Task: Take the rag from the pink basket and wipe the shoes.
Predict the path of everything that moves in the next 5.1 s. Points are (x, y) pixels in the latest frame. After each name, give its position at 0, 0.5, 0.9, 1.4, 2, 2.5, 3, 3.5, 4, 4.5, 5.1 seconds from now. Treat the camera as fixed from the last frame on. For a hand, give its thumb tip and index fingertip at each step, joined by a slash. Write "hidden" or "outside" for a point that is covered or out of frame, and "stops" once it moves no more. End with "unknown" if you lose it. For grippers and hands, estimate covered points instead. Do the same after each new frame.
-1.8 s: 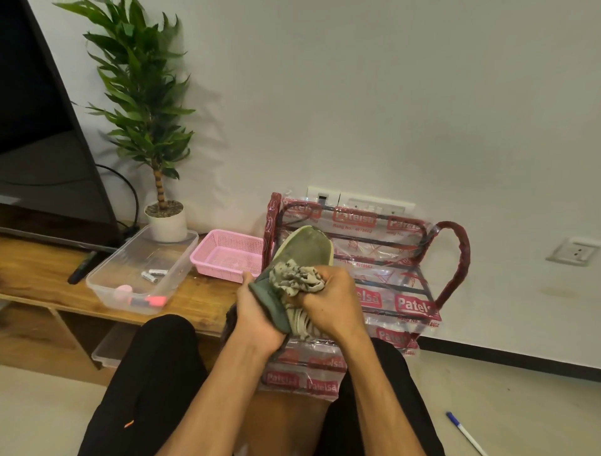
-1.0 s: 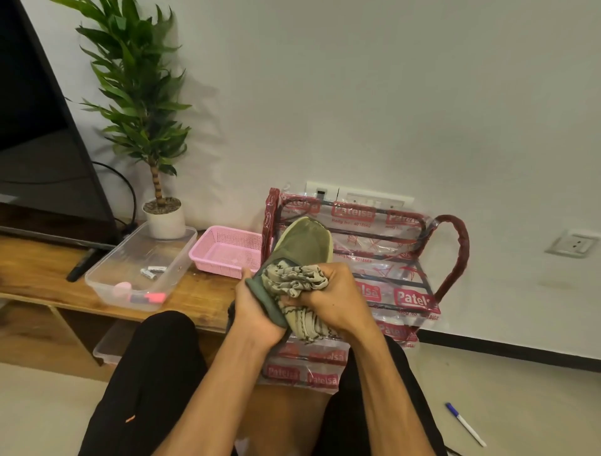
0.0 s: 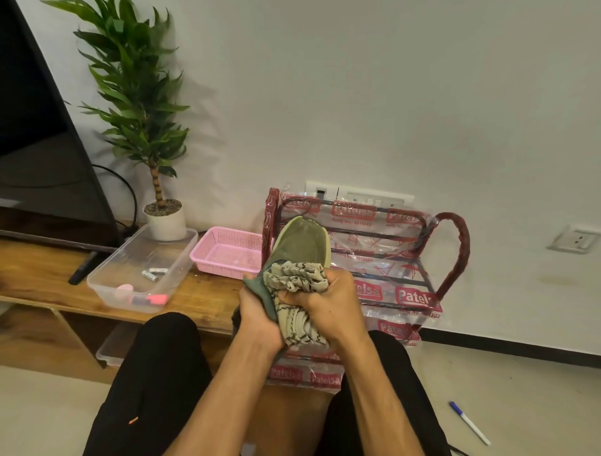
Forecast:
green and grey sneaker: (280, 280) (280, 281) (281, 286) (280, 283) (280, 282) (278, 288) (289, 286) (304, 285) (306, 278) (314, 281) (314, 288)
beige patterned rag: (297, 296) (322, 266) (295, 285) (295, 294) (295, 293) (336, 290) (329, 278) (340, 249) (350, 246) (358, 235) (344, 243)
left hand: (256, 265)/(296, 265) (256, 267)/(287, 271) (263, 263)/(298, 263) (251, 260)/(301, 265) (247, 262)/(298, 265) (224, 259)/(266, 255) (246, 244)/(302, 264) (262, 258)/(315, 246) (334, 324)/(324, 290) (331, 333)/(340, 269) (305, 285)/(318, 259)
right hand: (279, 295)/(283, 280) (307, 265)/(314, 249) (286, 290)/(290, 288) (280, 301)/(283, 288) (278, 299)/(285, 289) (321, 291)/(326, 279) (324, 279)/(322, 265) (334, 247)/(336, 235) (342, 239)/(345, 229) (349, 228)/(357, 212) (329, 238)/(337, 221)

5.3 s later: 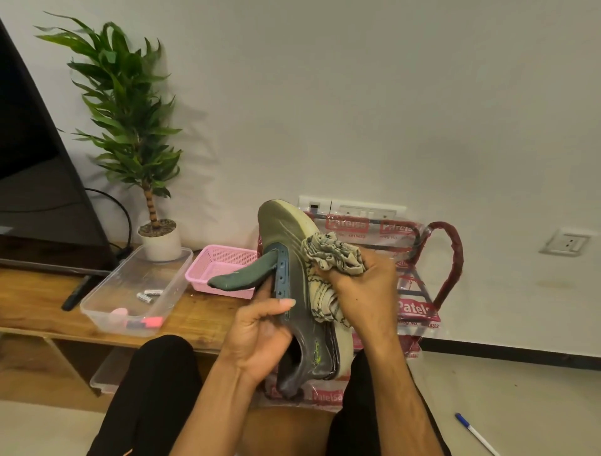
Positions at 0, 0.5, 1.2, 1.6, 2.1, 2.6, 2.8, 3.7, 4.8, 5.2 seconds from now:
green and grey sneaker: (300, 296) (287, 272) (264, 280) (258, 278) (237, 275) (235, 285) (240, 286) (238, 308) (226, 298) (227, 288)
beige patterned rag: (329, 270) (306, 293) (322, 296) (333, 289) (323, 284) (326, 278) (327, 274) (311, 270) (334, 275) (305, 314)
left hand: (297, 314)/(301, 262) (271, 261)/(298, 249) (284, 280)/(276, 257) (287, 277)/(276, 259) (272, 267)/(263, 259) (278, 271)/(274, 264) (282, 267)/(278, 264) (291, 268)/(290, 268) (266, 263)/(263, 260) (268, 261)/(265, 258)
right hand: (316, 264)/(321, 254) (287, 290)/(293, 283) (312, 294)/(320, 294) (323, 287)/(328, 281) (315, 287)/(327, 266) (318, 281)/(330, 263) (319, 275)/(334, 255) (304, 274)/(312, 255) (327, 276)/(330, 253) (301, 320)/(294, 303)

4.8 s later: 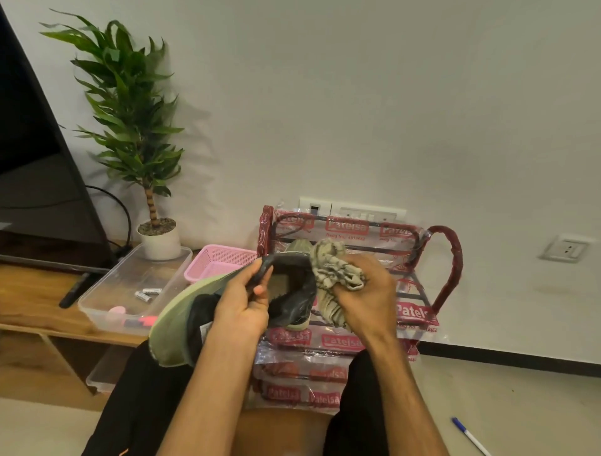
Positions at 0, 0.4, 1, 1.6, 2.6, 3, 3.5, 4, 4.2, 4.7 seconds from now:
green and grey sneaker: (225, 299) (226, 288) (252, 290) (272, 274) (270, 273) (277, 278) (274, 268) (273, 270) (263, 270) (261, 280)
beige patterned rag: (333, 277) (304, 317) (348, 286) (326, 296) (304, 297) (308, 309) (307, 290) (307, 289) (307, 316) (306, 301)
left hand: (266, 264)/(263, 261) (268, 262)/(265, 259) (271, 273)/(269, 273) (281, 274)/(279, 253) (270, 278)/(271, 262) (274, 281)/(275, 265) (275, 274)/(274, 254) (274, 277)/(274, 255) (259, 272)/(257, 251) (258, 272)/(253, 254)
right hand: (326, 278)/(331, 256) (300, 322)/(293, 305) (330, 283)/(338, 264) (308, 293)/(314, 273) (292, 294)/(299, 284) (296, 309)/(299, 299) (298, 285)/(303, 273) (296, 288)/(302, 272) (296, 320)/(300, 305) (292, 301)/(299, 290)

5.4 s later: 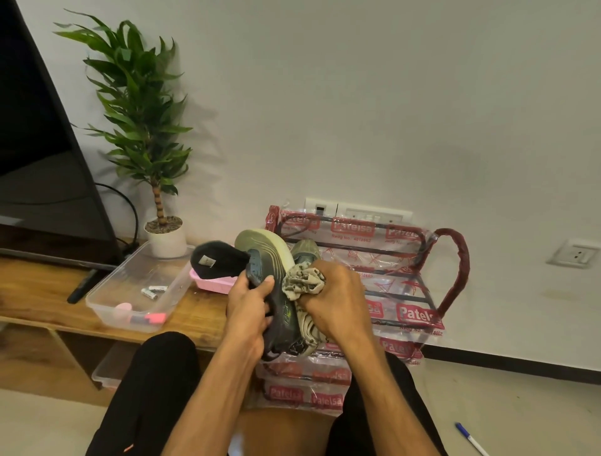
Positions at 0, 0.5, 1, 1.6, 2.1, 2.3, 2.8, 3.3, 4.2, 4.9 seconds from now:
green and grey sneaker: (274, 287) (257, 270) (266, 271) (272, 305) (272, 309) (266, 297) (277, 314) (274, 307) (281, 311) (278, 306)
beige patterned rag: (304, 296) (285, 309) (294, 311) (329, 284) (313, 289) (315, 287) (329, 266) (305, 275) (303, 271) (354, 263)
left hand: (272, 278)/(269, 260) (261, 272)/(258, 257) (270, 272)/(266, 256) (277, 285)/(270, 274) (295, 331)/(281, 279) (295, 342)/(275, 270) (292, 310)/(284, 286) (290, 313)/(283, 280) (288, 331)/(291, 286) (281, 288)/(284, 279)
right hand: (300, 289)/(303, 289) (275, 308)/(278, 299) (285, 309)/(287, 304) (310, 280)/(321, 263) (299, 305)/(307, 277) (306, 306)/(314, 275) (313, 279)/(330, 254) (300, 290)/(309, 265) (297, 282)/(306, 266) (339, 263)/(356, 256)

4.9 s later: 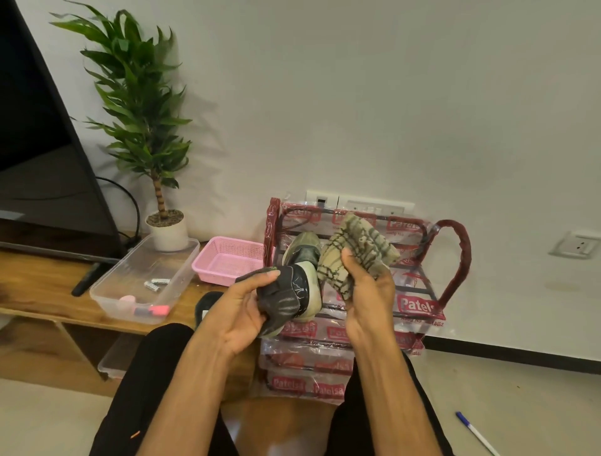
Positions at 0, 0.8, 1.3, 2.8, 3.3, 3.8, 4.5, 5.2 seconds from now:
green and grey sneaker: (280, 296) (261, 289) (264, 294) (276, 309) (281, 302) (277, 308) (278, 326) (291, 332)
beige patterned rag: (355, 254) (303, 270) (305, 265) (315, 283) (339, 263) (324, 259) (296, 274) (299, 266)
left hand: (282, 279)/(286, 270) (284, 289)/(276, 277) (289, 295)/(276, 277) (284, 308)/(285, 295) (307, 309)/(302, 283) (280, 270)/(289, 273) (274, 263)/(302, 267) (251, 256)/(301, 264)
right hand: (340, 254)/(357, 247) (305, 281)/(302, 272) (310, 276)/(306, 271) (309, 292)/(314, 286) (326, 262)/(330, 254) (315, 261)/(316, 254) (290, 276)/(293, 275) (290, 270)/(295, 266)

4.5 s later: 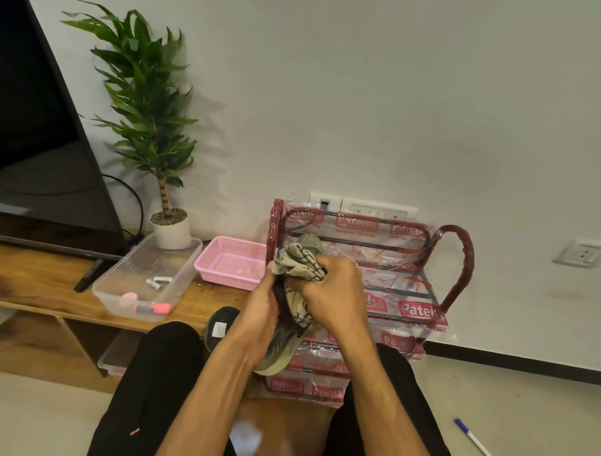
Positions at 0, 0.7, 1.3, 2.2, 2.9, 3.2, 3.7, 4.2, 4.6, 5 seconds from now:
green and grey sneaker: (280, 327) (292, 334) (292, 324) (285, 343) (296, 358) (280, 342) (285, 344) (287, 351) (279, 338) (280, 339)
beige patterned rag: (299, 275) (302, 268) (322, 273) (303, 288) (312, 273) (306, 282) (309, 280) (315, 272) (312, 272) (310, 276)
left hand: (277, 264)/(305, 268) (254, 256)/(304, 265) (308, 286)/(314, 281) (279, 270)/(291, 270) (292, 282)/(306, 286) (283, 274)/(295, 279) (282, 272)/(295, 274) (278, 270)/(288, 273) (291, 267)/(304, 270) (292, 272)/(304, 281)
right hand: (293, 277)/(296, 276) (293, 271)/(297, 268) (317, 279)/(318, 276) (295, 291)/(300, 286) (305, 280)/(308, 270) (294, 289)/(302, 280) (299, 284)/(305, 276) (310, 274)/(315, 273) (306, 274)/(310, 269) (308, 282)/(308, 274)

